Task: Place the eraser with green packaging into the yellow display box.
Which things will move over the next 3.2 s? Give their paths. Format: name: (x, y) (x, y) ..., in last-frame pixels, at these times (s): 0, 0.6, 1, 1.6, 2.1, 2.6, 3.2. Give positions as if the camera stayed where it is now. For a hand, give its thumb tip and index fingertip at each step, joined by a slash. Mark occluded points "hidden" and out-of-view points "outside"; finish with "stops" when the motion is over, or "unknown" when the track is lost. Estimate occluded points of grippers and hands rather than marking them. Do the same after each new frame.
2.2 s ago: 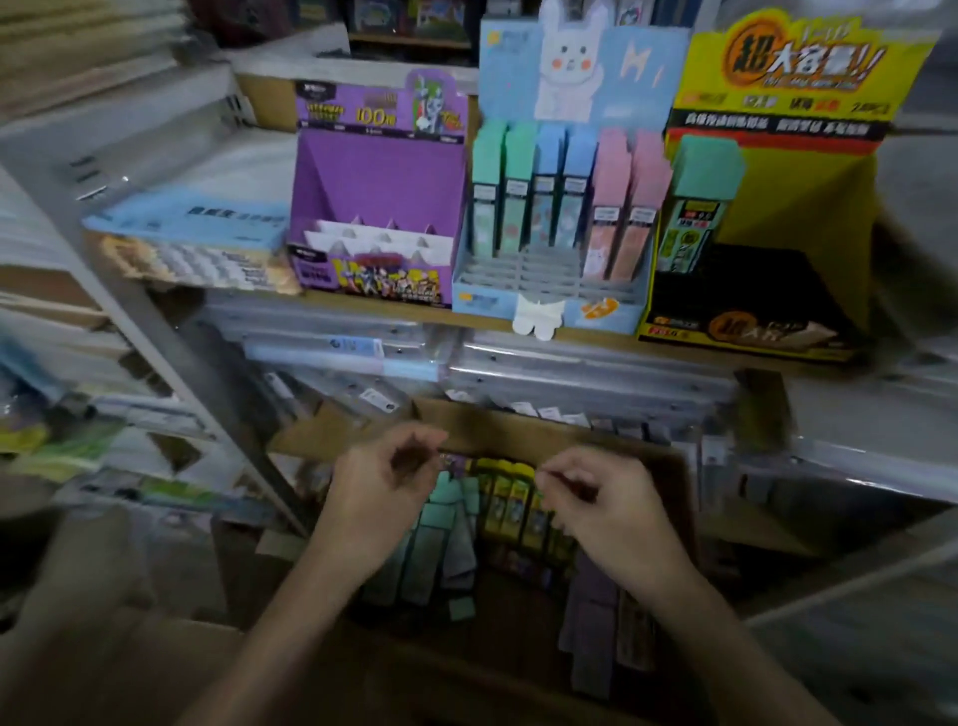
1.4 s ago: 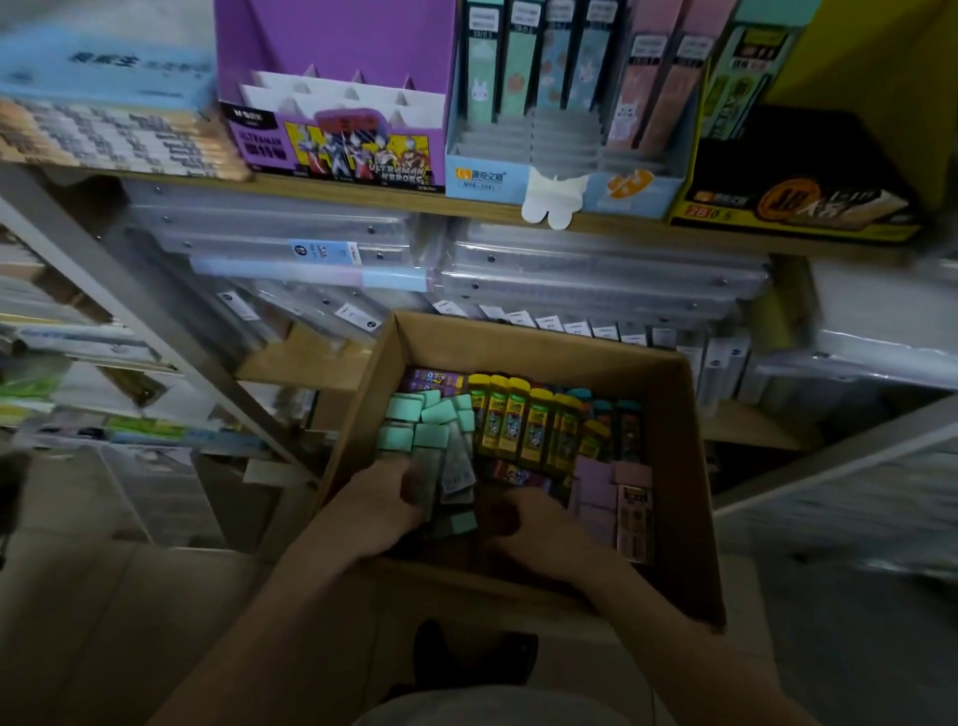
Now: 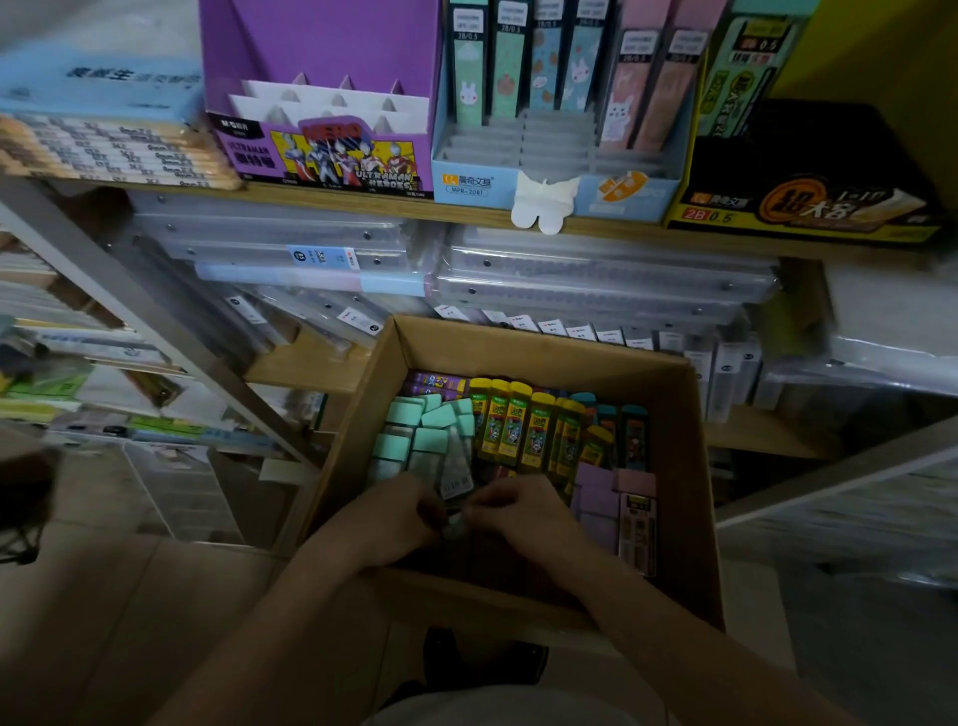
slim green-capped case: (452, 524) (354, 451) (372, 456) (386, 471) (394, 467) (405, 467) (418, 464)
green floral eraser pack: (457, 461) (457, 461) (457, 461) (457, 461) (457, 461) (453, 458) (479, 447)
green floral eraser pack: hidden hidden hidden hidden hidden (456, 494) (475, 488)
purple eraser pack: (597, 537) (597, 537) (583, 534) (589, 507) stops
left hand: (445, 533)/(454, 524) (360, 434)/(376, 431) (377, 448)/(390, 445) (387, 473)/(398, 465) (397, 470)/(402, 465) (408, 464)/(415, 453) (426, 467)/(431, 455)
right hand: (466, 510)/(463, 503) (554, 489)/(542, 484) (540, 581)/(537, 584) (502, 545)/(500, 523) (509, 523)/(512, 498) (459, 473)/(470, 455) (486, 464)/(485, 466)

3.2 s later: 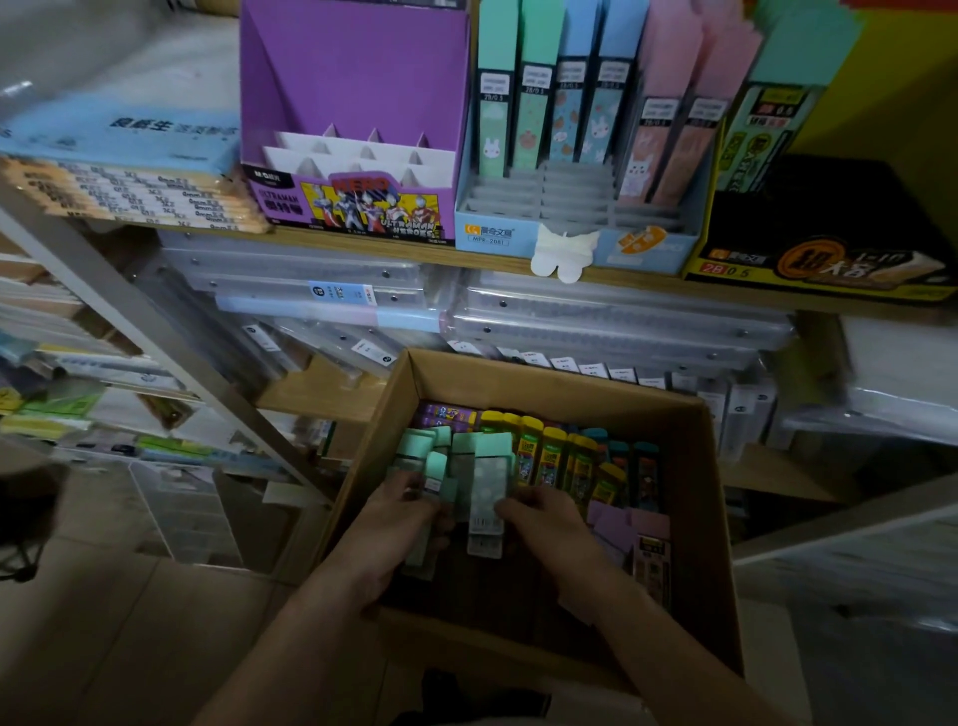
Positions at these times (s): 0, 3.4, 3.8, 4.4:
slim green-capped case: (428, 501) hidden (532, 100) (532, 100)
green floral eraser pack: (489, 484) hidden hidden (632, 334)
green floral eraser pack: (485, 527) hidden hidden (870, 330)

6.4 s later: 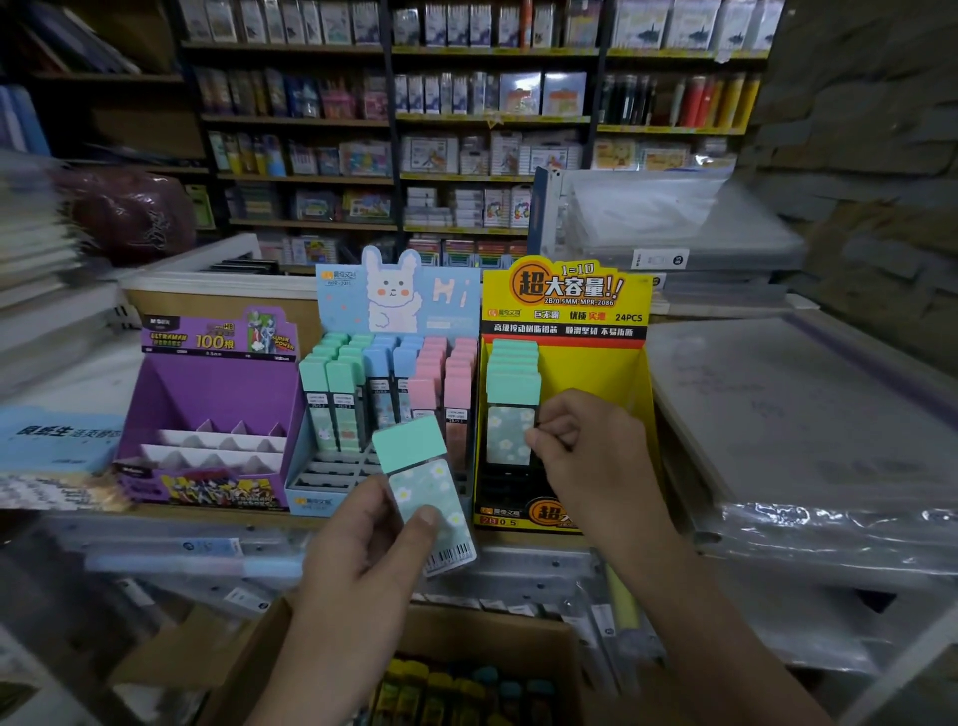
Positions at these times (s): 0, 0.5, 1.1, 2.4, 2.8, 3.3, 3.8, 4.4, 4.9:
green floral eraser pack: (427, 497) (480, 408) (513, 420) stops
left hand: (432, 514)/(448, 489) (478, 429)/(483, 431) (501, 436)/(499, 416) (500, 441)/(491, 432) (506, 409)/(498, 370) (477, 428)/(491, 400) (311, 701)/(319, 680) outside outside
right hand: (530, 426)/(533, 424) (556, 435)/(545, 436) (565, 458)/(554, 471) (738, 435)/(730, 425) (734, 439)/(730, 436) (740, 424)/(728, 416) (422, 693)/(406, 700) outside outside

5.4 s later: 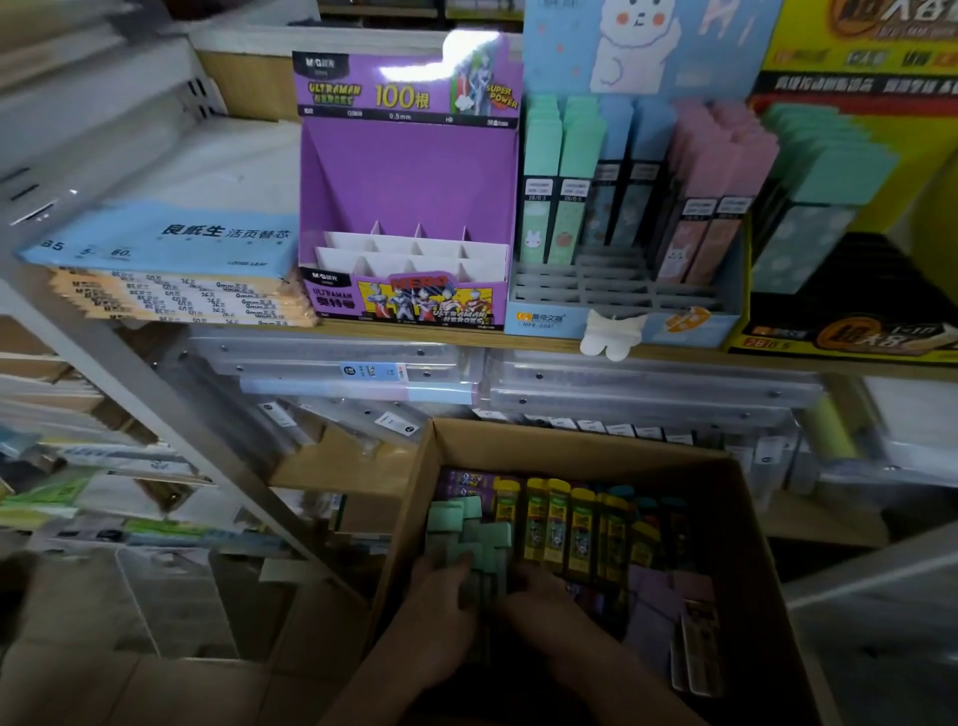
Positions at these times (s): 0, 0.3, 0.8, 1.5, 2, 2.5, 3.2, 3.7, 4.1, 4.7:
green floral eraser pack: (491, 569) (484, 581) (523, 554) (656, 518) outside outside outside outside outside outside
green floral eraser pack: hidden hidden (500, 559) (592, 515) (706, 466) (747, 360) (706, 350) (704, 357) (763, 361) (841, 350)
green floral eraser pack: hidden hidden (504, 520) (589, 479) (707, 399) (746, 296) (697, 294) (692, 307) (749, 315) (811, 361)
left hand: (481, 585)/(476, 550) (490, 592)/(483, 548) (514, 542)/(516, 531) (631, 500)/(645, 479) (770, 438)/(782, 420) (809, 337)/(822, 306) (756, 323)/(762, 290) (750, 333)/(758, 302) (843, 346)/(809, 313) (894, 373)/(843, 333)
right hand: (470, 602)/(471, 580) (460, 606)/(464, 576) (508, 577)/(503, 536) (626, 537)/(639, 451) (944, 369)/(940, 352) outside (947, 171)/(952, 149) (900, 202)/(908, 166) outside (951, 270)/outside

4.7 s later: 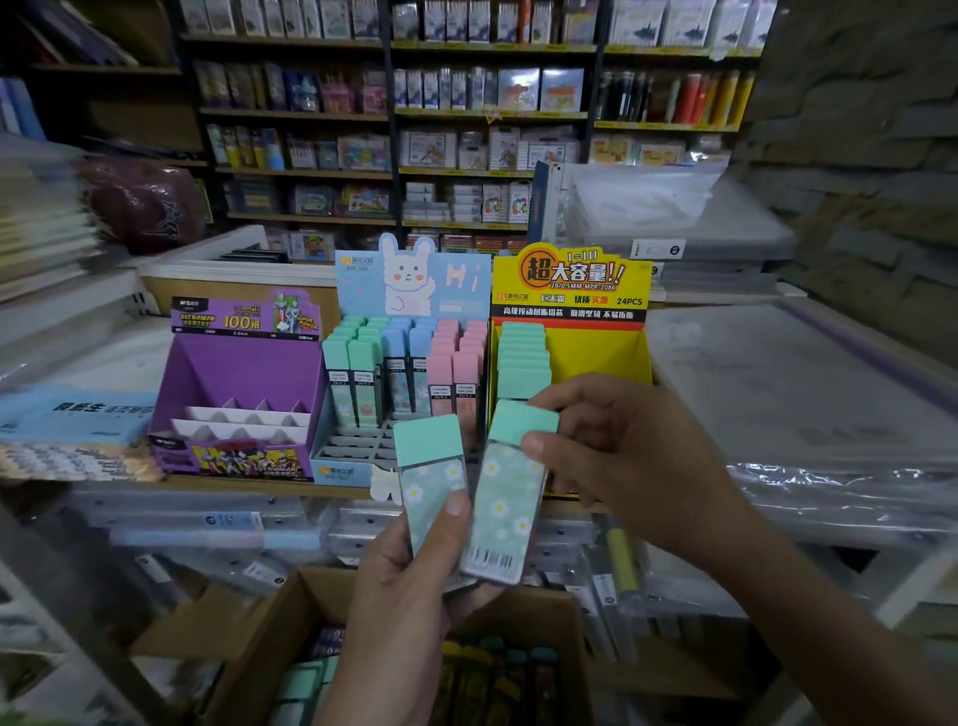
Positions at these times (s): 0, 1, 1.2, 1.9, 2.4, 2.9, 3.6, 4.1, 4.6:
green floral eraser pack: (507, 493) (525, 421) stops
green floral eraser pack: (436, 501) (413, 505) (410, 505) (439, 378) (538, 266) (570, 299) (572, 356) (572, 363) (561, 352)
left hand: (467, 509)/(479, 480) (428, 504)/(459, 499) (417, 503)/(452, 494) (443, 381)/(464, 369) (550, 276)/(552, 234) (577, 306)/(582, 268) (578, 341)/(590, 314) (573, 326)/(587, 329) (499, 314)/(509, 315)
right hand: (528, 438)/(535, 414) (546, 392)/(549, 367) (542, 399)/(537, 378) (567, 392)/(557, 370) (715, 353)/(712, 347) (706, 388)/(705, 385) (705, 392)/(706, 389) (706, 393)/(708, 393) (713, 363)/(712, 356)

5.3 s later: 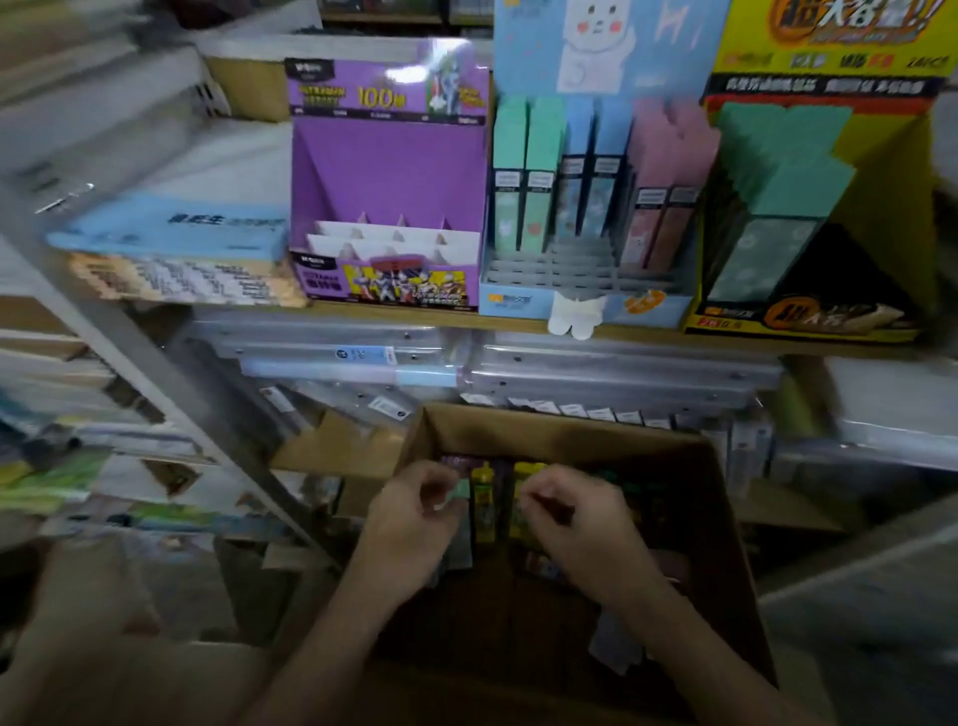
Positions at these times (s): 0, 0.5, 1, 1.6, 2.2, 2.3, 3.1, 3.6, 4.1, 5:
green floral eraser pack: hidden hidden (474, 527) (544, 473) (854, 365) (951, 312) (850, 148) (870, 153) stops
green floral eraser pack: hidden (433, 512) (461, 547) (512, 513) (725, 425) (753, 400) (881, 267) (870, 269) (875, 266) (882, 268)
green floral eraser pack: hidden hidden hidden (517, 444) (742, 363) (773, 336) (897, 187) (884, 190) (892, 189) (901, 190)
left hand: (457, 499)/(462, 478) (452, 518)/(442, 495) (448, 541)/(462, 527) (538, 476)/(544, 454) (747, 409)/(720, 348) (777, 392)/(768, 335) (915, 219)/(888, 188) (901, 218)/(870, 196) (901, 219)/(891, 191) (904, 218)/(900, 192)
right hand: (523, 500)/(520, 501) (469, 545)/(464, 537) (458, 534)/(467, 528) (512, 509)/(529, 465) (903, 316)/(833, 356) outside (882, 92)/(885, 92) (895, 99)/(925, 70) (890, 99)/(911, 80) (905, 94)/(920, 77)

